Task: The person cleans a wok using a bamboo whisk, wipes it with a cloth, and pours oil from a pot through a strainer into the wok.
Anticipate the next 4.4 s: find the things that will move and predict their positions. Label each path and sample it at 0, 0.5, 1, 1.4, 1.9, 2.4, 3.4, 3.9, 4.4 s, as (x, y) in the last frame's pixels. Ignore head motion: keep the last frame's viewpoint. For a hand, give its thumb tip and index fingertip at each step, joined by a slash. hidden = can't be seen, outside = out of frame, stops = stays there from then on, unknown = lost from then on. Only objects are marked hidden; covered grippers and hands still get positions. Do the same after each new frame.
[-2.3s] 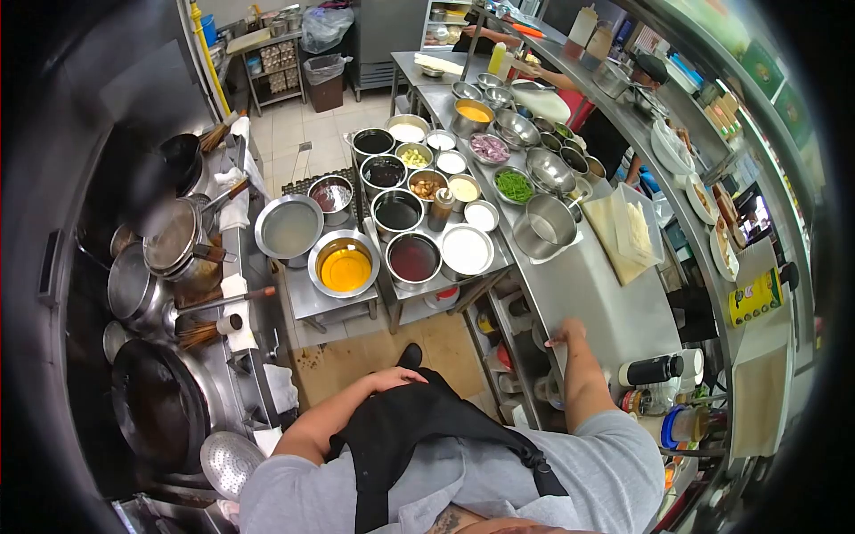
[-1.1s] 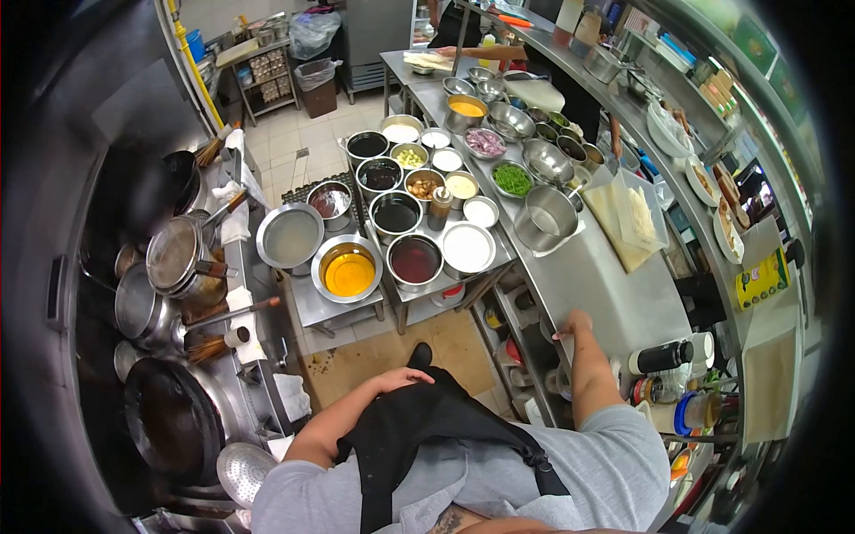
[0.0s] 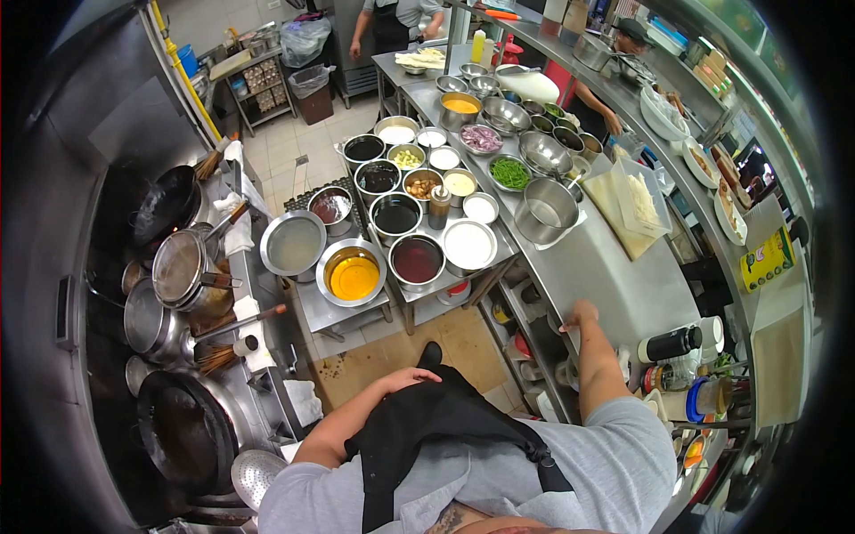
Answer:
large black wok: (182, 430) (182, 430) (182, 430) (182, 430) (182, 430) (182, 430) (182, 430) (182, 430) (169, 442)
left hand: (430, 386)/(440, 382) (429, 388)/(441, 383) (434, 388)/(444, 383) (433, 390)/(443, 385) (430, 390)/(442, 383) (427, 382)/(436, 378) (283, 350)/(275, 353) (208, 413)/(201, 416) (214, 409)/(197, 415)

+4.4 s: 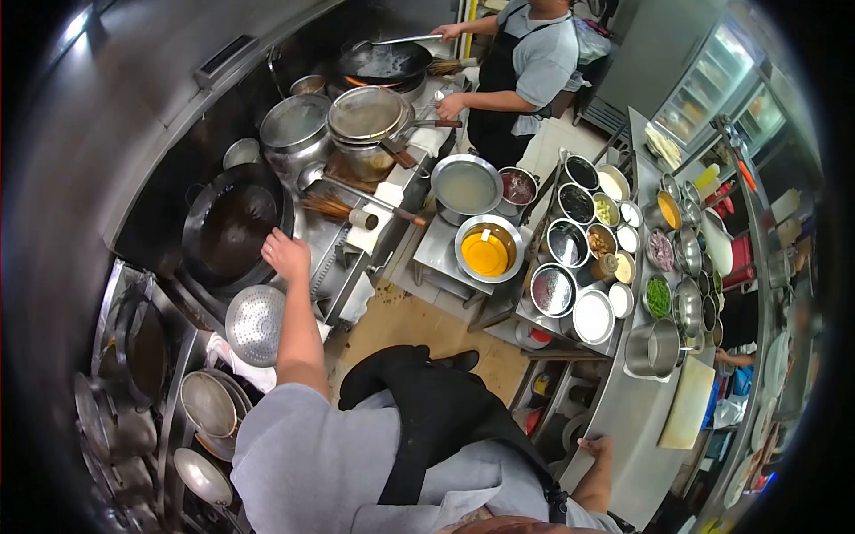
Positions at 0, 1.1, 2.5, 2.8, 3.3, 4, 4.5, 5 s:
large black wok: (234, 227) (259, 213) (262, 215) (264, 213) (267, 211) (417, 289) (317, 209) (307, 212)

